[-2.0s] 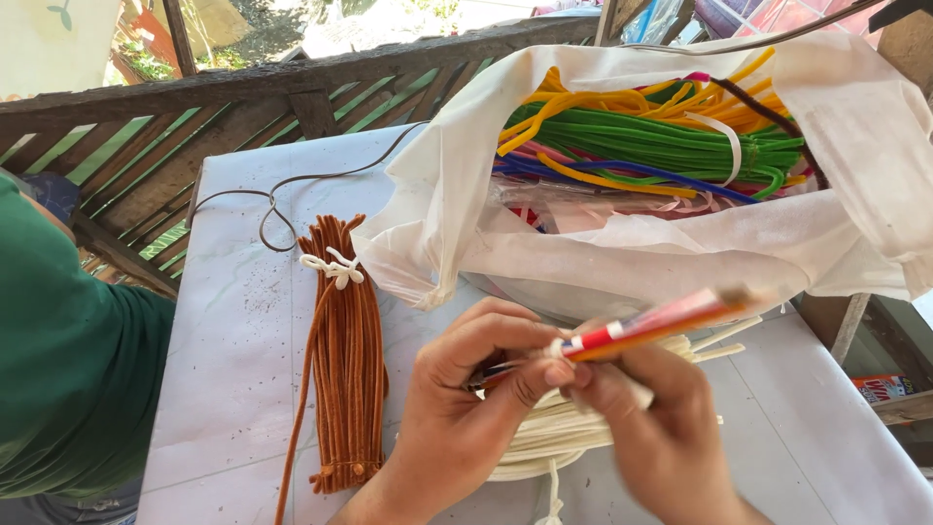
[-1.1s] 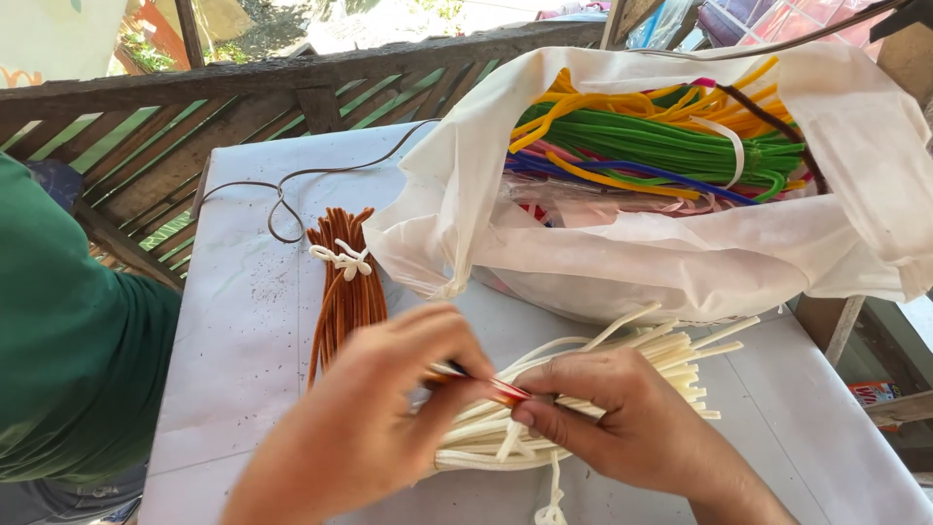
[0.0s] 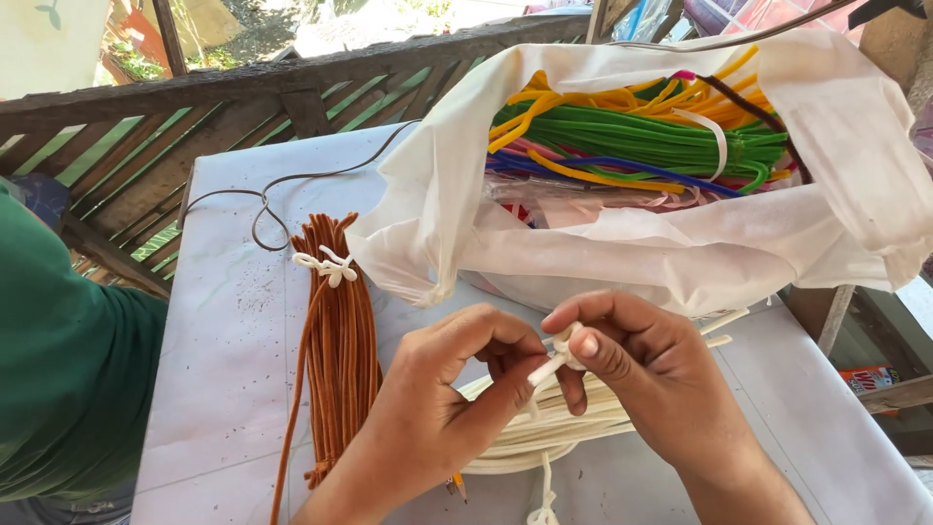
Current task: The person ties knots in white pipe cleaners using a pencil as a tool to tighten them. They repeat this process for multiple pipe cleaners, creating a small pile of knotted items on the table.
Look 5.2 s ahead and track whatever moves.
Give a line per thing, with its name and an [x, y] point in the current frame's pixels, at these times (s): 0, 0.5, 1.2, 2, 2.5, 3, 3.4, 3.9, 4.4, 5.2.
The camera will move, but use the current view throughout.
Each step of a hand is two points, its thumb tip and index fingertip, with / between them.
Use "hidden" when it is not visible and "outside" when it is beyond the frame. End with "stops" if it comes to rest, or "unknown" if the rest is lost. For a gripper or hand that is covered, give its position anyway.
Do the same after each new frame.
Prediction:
white pipe cleaner: [558, 354] [557, 346] [564, 369] [542, 359] [516, 349] [539, 334] [540, 352] [563, 386] [579, 395] [568, 362]
left hand: [537, 366]/[536, 364] [538, 357]/[533, 338] [540, 377]/[567, 369] [527, 371]/[528, 367] [498, 353]/[488, 366] [522, 361]/[533, 344] [532, 371]/[525, 322] [531, 378]/[545, 366] [517, 361]/[531, 368] [560, 386]/[544, 357]
right hand: [576, 331]/[547, 331] [585, 351]/[572, 333] [589, 362]/[582, 355] [554, 358]/[550, 362] [529, 352]/[531, 355] [561, 335]/[556, 320] [565, 359]/[568, 336] [592, 375]/[569, 360] [595, 402]/[597, 390] [584, 360]/[580, 353]

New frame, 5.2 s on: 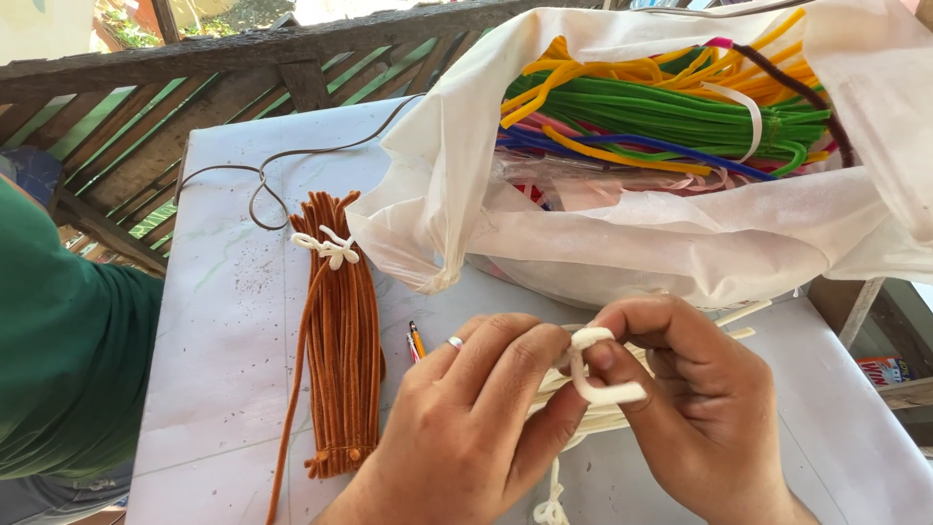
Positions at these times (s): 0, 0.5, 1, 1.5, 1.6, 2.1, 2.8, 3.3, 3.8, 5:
white pipe cleaner: [586, 354] [603, 387] [614, 348] [613, 350] [607, 345] [581, 350] [577, 334] [594, 382] [595, 363] [607, 373]
left hand: [580, 381]/[562, 349] [576, 385]/[580, 422] [602, 390]/[570, 342] [595, 378]/[585, 366] [592, 377]/[577, 364] [560, 361]/[557, 369] [563, 345]/[550, 341] [573, 390]/[556, 416] [576, 374]/[583, 383] [575, 377]/[597, 365]
right hand: [602, 351]/[597, 344] [631, 383]/[611, 372] [647, 347]/[638, 342] [630, 339]/[620, 372] [623, 339]/[611, 369] [595, 362]/[584, 364] [597, 330]/[595, 363] [612, 389]/[610, 380] [617, 363]/[608, 358] [597, 401]/[588, 338]

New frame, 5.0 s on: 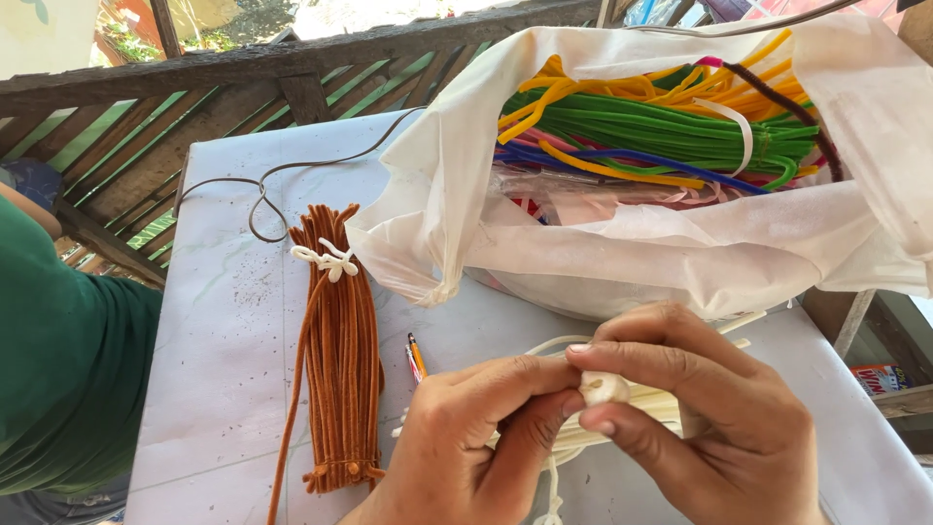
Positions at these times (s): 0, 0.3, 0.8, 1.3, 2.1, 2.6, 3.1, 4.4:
white pipe cleaner: [602, 388] [600, 384] [577, 371] [580, 375] [543, 346] [559, 358] [586, 393] [585, 482]
left hand: [571, 391]/[592, 379] [569, 389]/[590, 378] [576, 390]/[597, 362] [584, 404]/[592, 378] [541, 367]/[561, 349] [556, 381]/[570, 370] [591, 416]/[591, 405] [602, 507]/[580, 505]
right hand: [592, 416]/[583, 352] [582, 401]/[601, 350] [593, 391]/[605, 369] [606, 394]/[604, 383] [571, 423]/[547, 394] [599, 418]/[575, 382] [609, 425]/[617, 400] [604, 480]/[602, 465]

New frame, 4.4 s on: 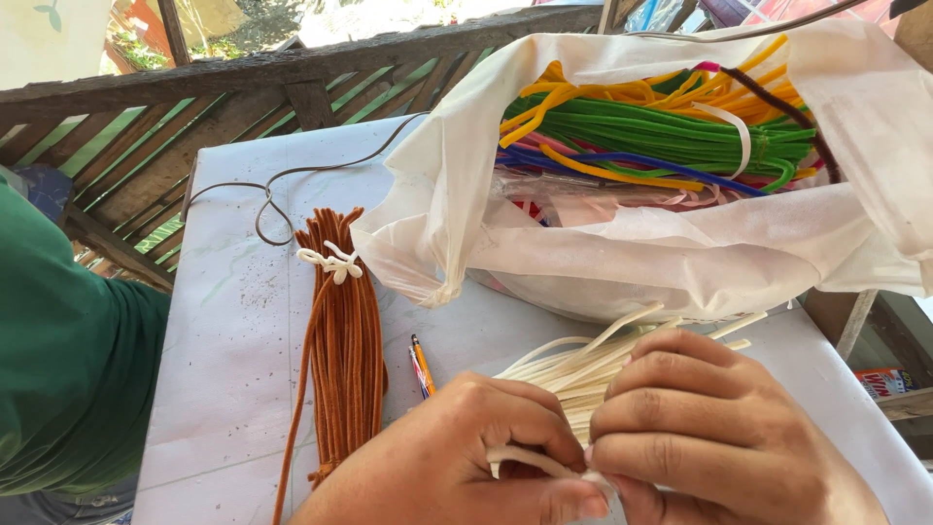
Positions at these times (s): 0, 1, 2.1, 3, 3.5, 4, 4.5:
white pipe cleaner: [586, 478] [570, 409] [588, 378] [587, 386] [573, 360] [563, 348] [589, 371]
left hand: [603, 503]/[582, 502] [596, 454]/[573, 434] [572, 383]/[585, 359] [551, 374]/[586, 359] [560, 370]/[566, 354] [558, 359]/[558, 345] [556, 383]/[586, 334]
right hand: [605, 476]/[603, 462] [609, 453]/[602, 420] [590, 384]/[596, 364] [599, 369]/[583, 379] [585, 374]/[586, 377] [579, 366]/[590, 352] [583, 376]/[593, 359]

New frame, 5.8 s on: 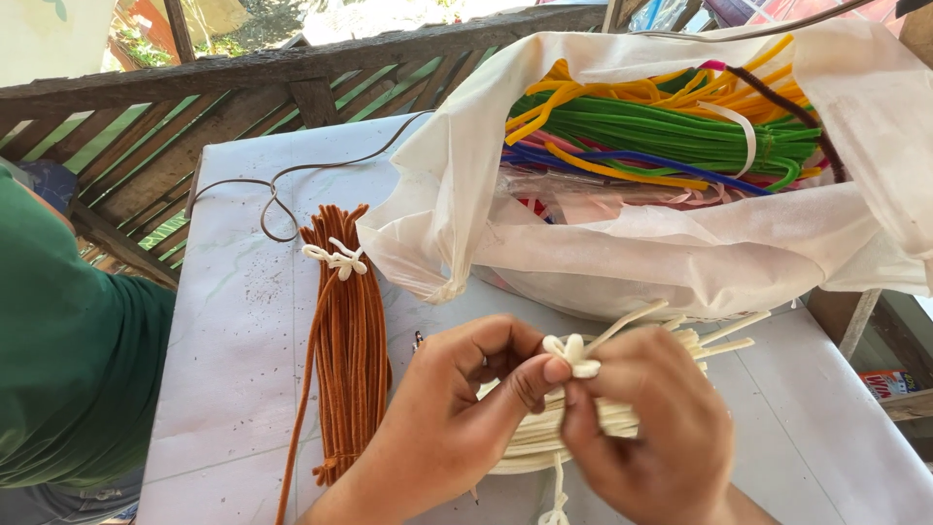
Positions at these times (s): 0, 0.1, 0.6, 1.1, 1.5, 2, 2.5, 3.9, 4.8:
white pipe cleaner: [570, 354] [561, 351] [564, 372] [571, 374] [582, 386] [545, 355] [574, 389] [560, 350] [578, 376]
left hand: [566, 363]/[553, 379] [556, 354]/[543, 378] [536, 368]/[551, 354] [544, 368]/[552, 362] [557, 384]/[557, 375] [531, 360]/[526, 372] [529, 375]/[548, 370] [549, 366]/[516, 387] [546, 381]/[547, 376]
right hand: [576, 381]/[588, 391] [560, 379]/[575, 383] [575, 379]/[587, 359] [577, 372]/[585, 369] [581, 384]/[566, 393] [555, 372]/[559, 363] [565, 394]/[568, 376] [561, 385]/[571, 387] [608, 379]/[590, 371]

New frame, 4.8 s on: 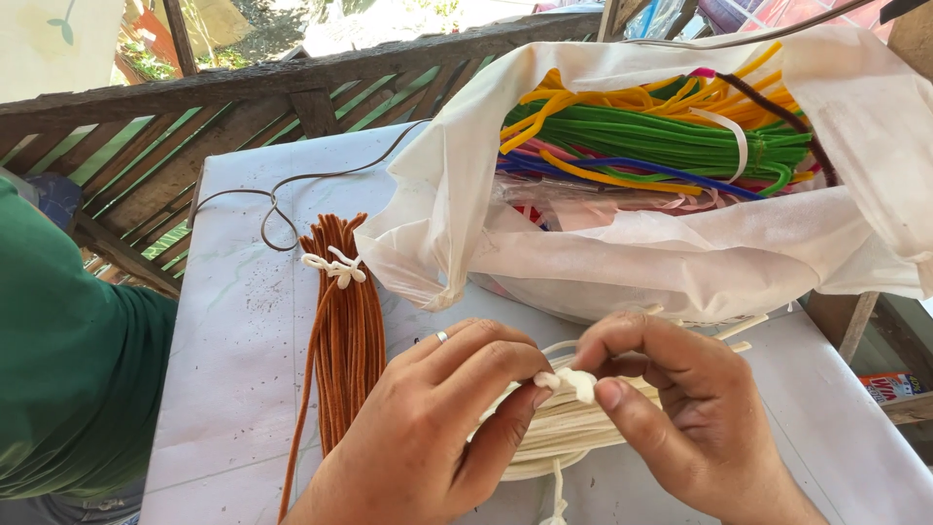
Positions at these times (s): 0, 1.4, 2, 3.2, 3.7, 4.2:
white pipe cleaner: [570, 382] [568, 365] [576, 393] [565, 356] [562, 350] [566, 348]
left hand: [537, 388]/[539, 383] [537, 362]/[542, 364] [564, 390]/[570, 389] [563, 378]/[556, 366] [551, 371]/[532, 337] [559, 373]/[544, 343]
right hand: [601, 385]/[584, 377] [576, 374]/[567, 352] [579, 370]/[561, 383] [583, 357]/[580, 358] [587, 372]/[582, 358] [587, 357]/[582, 352]

